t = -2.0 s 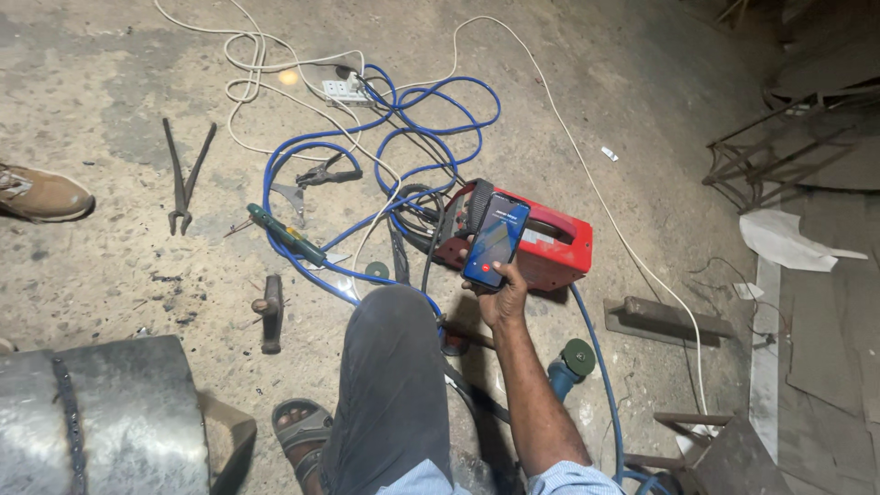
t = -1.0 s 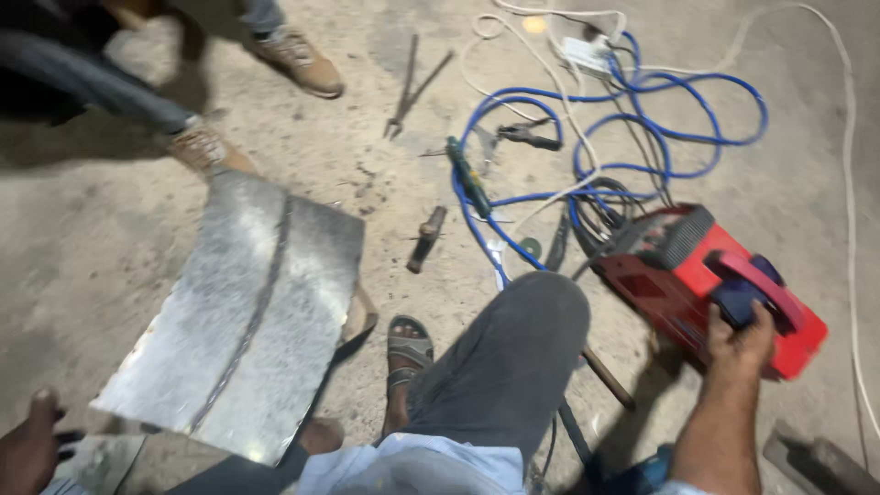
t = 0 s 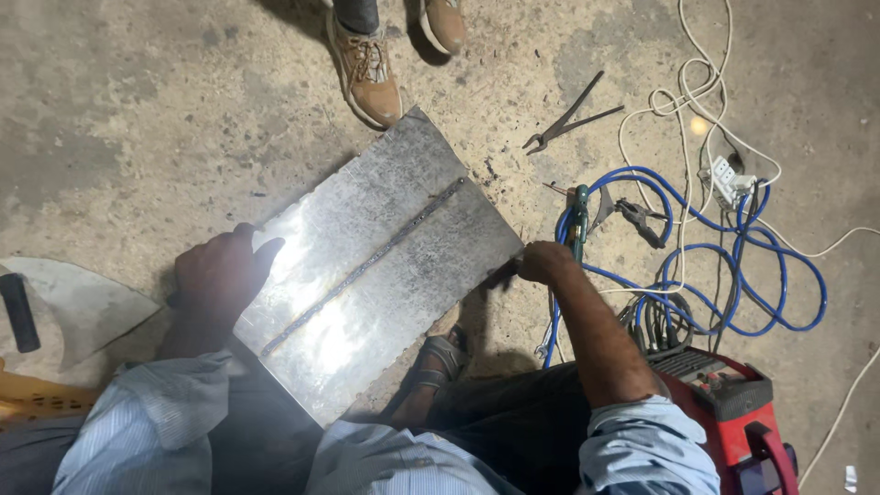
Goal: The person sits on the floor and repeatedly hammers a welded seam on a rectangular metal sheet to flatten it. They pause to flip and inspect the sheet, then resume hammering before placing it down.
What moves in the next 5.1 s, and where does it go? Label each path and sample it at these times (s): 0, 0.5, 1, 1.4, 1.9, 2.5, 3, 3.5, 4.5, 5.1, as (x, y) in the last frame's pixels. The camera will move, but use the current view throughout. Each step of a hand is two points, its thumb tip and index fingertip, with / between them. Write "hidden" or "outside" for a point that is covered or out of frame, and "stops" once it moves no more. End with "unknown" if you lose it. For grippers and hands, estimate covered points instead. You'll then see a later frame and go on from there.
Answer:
curved metal sheet with welded seam: (369, 264) (362, 276) (383, 285) (367, 301) (366, 310) (374, 269) (364, 265) (357, 296) (338, 264) (330, 258)
hammer: (506, 271) (513, 284) (558, 313) outside (609, 324) (848, 461) (563, 296) (503, 303) (446, 265) (514, 311)
left hand: (281, 242)/(251, 235) (291, 234)/(256, 255) (293, 219)/(273, 243) (288, 215)/(272, 241) (287, 222)/(277, 234) (278, 222)/(269, 247) (276, 209)/(265, 218) (317, 190)/(277, 192) (263, 277)/(241, 283) (273, 288)/(249, 289)
right hand: (523, 267)/(524, 266) (517, 309)/(524, 298) (541, 347)/(553, 354) outside (599, 360)/(585, 355) (720, 450)/(694, 384) (550, 322)/(557, 300) (503, 343)/(513, 347) (451, 302)/(454, 304) (458, 309)/(449, 304)

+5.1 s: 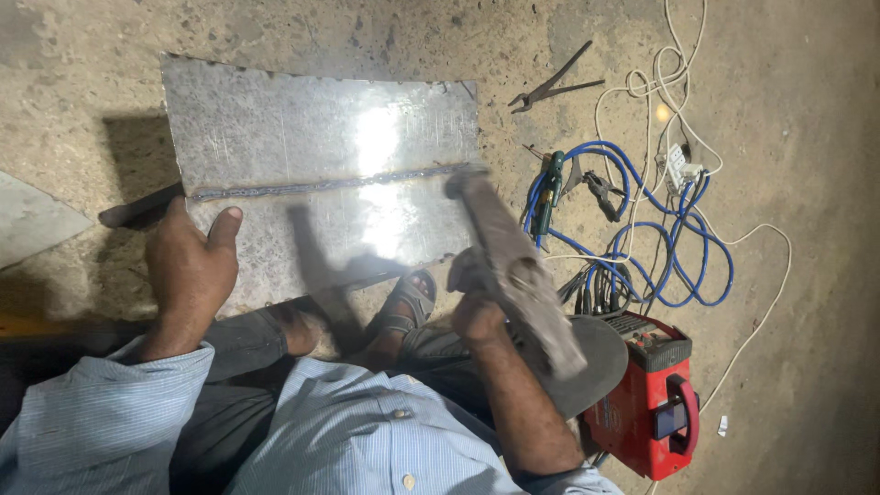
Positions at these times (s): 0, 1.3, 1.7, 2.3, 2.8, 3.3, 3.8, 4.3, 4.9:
curved metal sheet with welded seam: (326, 186) (322, 184) (314, 178) (302, 167) (278, 188) (278, 189) (269, 188) (276, 186) (304, 192)
hammer: (512, 272) (485, 240) (484, 204) (553, 266) (631, 243) (571, 204) (593, 194) (485, 213) (475, 192)
left hand: (237, 212)/(205, 210) (221, 205)/(191, 204) (208, 196)/(172, 193) (201, 201)/(154, 201) (165, 223)/(116, 235) (154, 217)/(110, 230) (139, 211)/(98, 229) (150, 212)/(117, 226) (194, 217)/(164, 234)
right hand: (460, 263)/(444, 257) (484, 275)/(475, 250) (482, 255)/(470, 239) (492, 258)/(479, 263) (575, 294)/(544, 269) (549, 254)/(519, 263) (547, 256)/(528, 250) (482, 263)/(486, 259) (463, 250)/(466, 255)

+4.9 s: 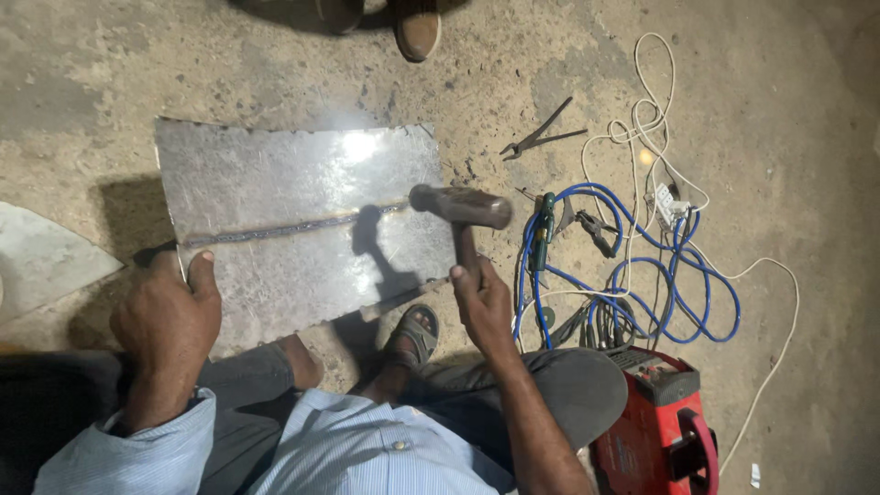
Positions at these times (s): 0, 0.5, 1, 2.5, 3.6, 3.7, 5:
curved metal sheet with welded seam: (305, 227) (289, 226) hidden (330, 222) (345, 231) (339, 231) (321, 210)
hammer: (462, 216) (431, 230) (439, 270) (498, 238) (438, 224) (480, 234) (560, 301)
left hand: (204, 254)/(177, 272) (224, 236)/(199, 252) unknown
right hand: (455, 271)/(459, 275) (432, 286)/(445, 284) (433, 308)/(444, 293) (499, 285)/(474, 280) (445, 265)/(436, 268) (481, 288)/(464, 275) (490, 324)/(485, 301)

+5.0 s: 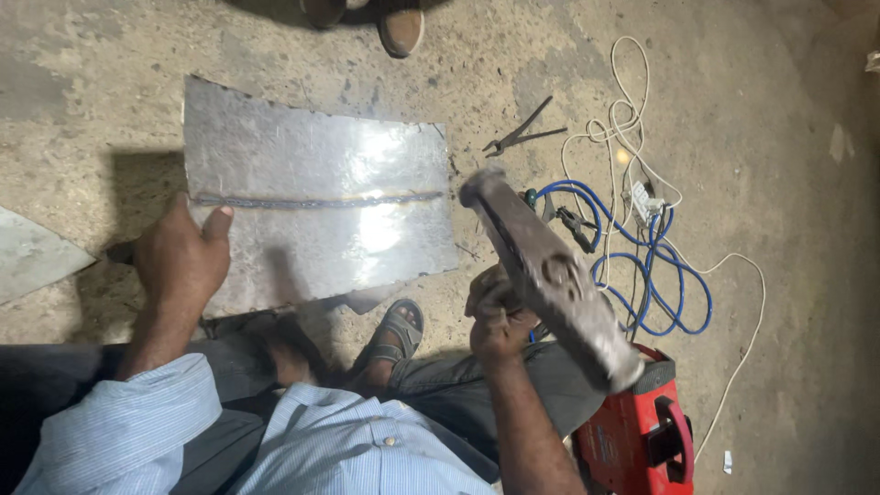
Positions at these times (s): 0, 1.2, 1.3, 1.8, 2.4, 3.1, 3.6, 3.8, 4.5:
curved metal sheet with welded seam: (320, 203) (304, 193) (302, 193) (258, 175) (292, 182) (428, 328) (450, 379) (457, 368) (511, 360)
hammer: (547, 281) (479, 258) (405, 237) (611, 395) (508, 256) (520, 290) stops
left hand: (229, 211)/(192, 203) (196, 191)/(168, 191) (194, 193)/(164, 191) (138, 189)/(115, 201) (165, 191)/(148, 210) (319, 368)/(321, 353) outside/(386, 449) (391, 382)/(364, 340) (426, 268)/(481, 259)
right hand: (482, 303)/(477, 284) (450, 278)/(451, 280) (416, 275)/(429, 281) (534, 331)/(510, 305) (484, 300)/(485, 308) (588, 318)/(517, 287) (564, 355)/(546, 319) (562, 348)/(553, 319) (617, 309)/(603, 272)

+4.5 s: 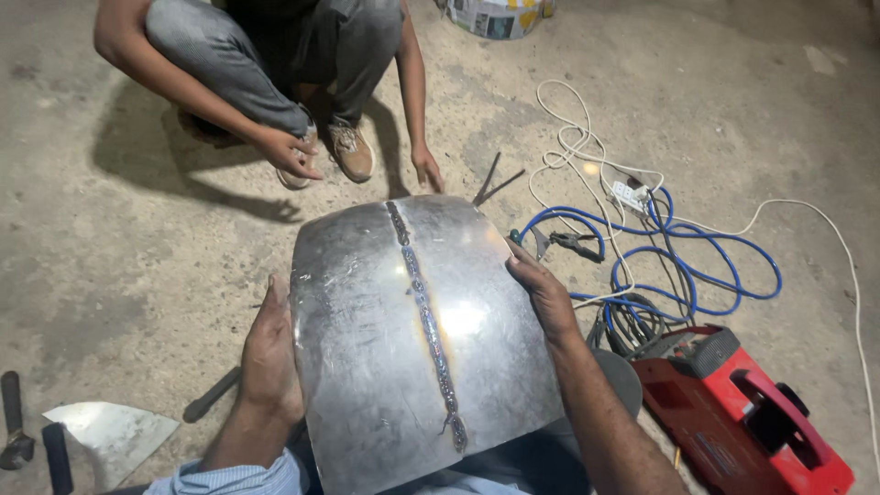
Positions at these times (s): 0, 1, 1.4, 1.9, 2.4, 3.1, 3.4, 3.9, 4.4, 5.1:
curved metal sheet with welded seam: (426, 334) (363, 309) (372, 328) (382, 279) (369, 284) (371, 296) (372, 304) (363, 296) (358, 264) (379, 271)
hammer: (513, 305) (513, 305) (513, 305) (513, 305) (513, 305) (513, 305) (498, 316) (474, 334) (397, 324) (394, 305)
left hand: (274, 279)/(339, 266) (295, 366)/(295, 349) (298, 378)/(302, 362) (299, 335)/(309, 335) (237, 276)/(259, 283) (274, 290)/(263, 285) (273, 290)/(263, 293) (269, 294)/(261, 302) (263, 294)/(257, 301) (282, 285)/(277, 294)
right hand: (514, 262)/(503, 243) (466, 316)/(462, 286) (466, 332)/(464, 308) (471, 312)/(467, 297) (407, 324)/(379, 320) (476, 349)/(467, 347) (482, 317)/(473, 310) (494, 332)/(486, 324) (405, 357)/(408, 342) (399, 326)/(398, 330)

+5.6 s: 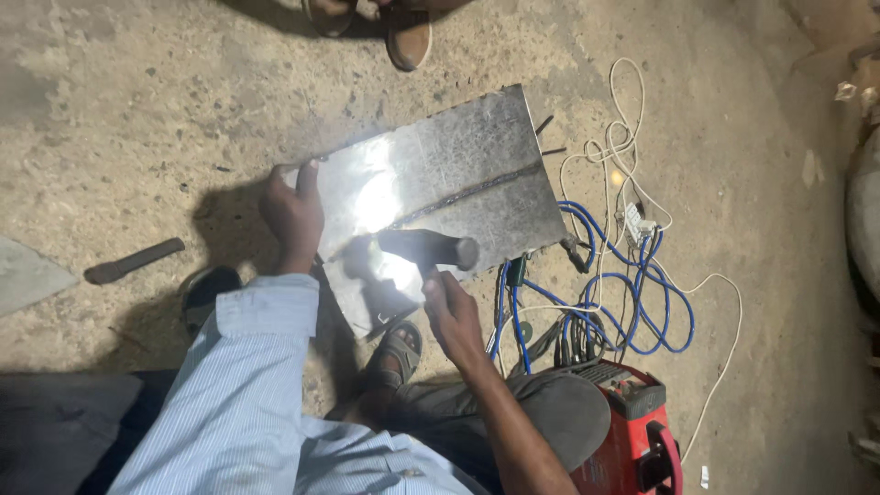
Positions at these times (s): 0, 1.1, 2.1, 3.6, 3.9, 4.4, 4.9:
curved metal sheet with welded seam: (429, 209) (426, 208) (416, 221) (413, 200) (394, 208) (396, 210) (385, 209)
hammer: (426, 254) (451, 231) (445, 227) (418, 245) (538, 294) (524, 275) (539, 264)
left hand: (315, 158)/(300, 163) (312, 163)/(286, 161) (311, 158)/(286, 168) (305, 150)/(280, 152) (296, 143)/(272, 144) (295, 136)/(276, 147) (289, 149)/(270, 146)
right hand: (435, 283)/(430, 282) (459, 276)/(447, 288) (449, 272)/(446, 278) (443, 285)/(440, 301) (510, 315)/(488, 313) (503, 314)/(488, 307) (513, 310)/(490, 301)

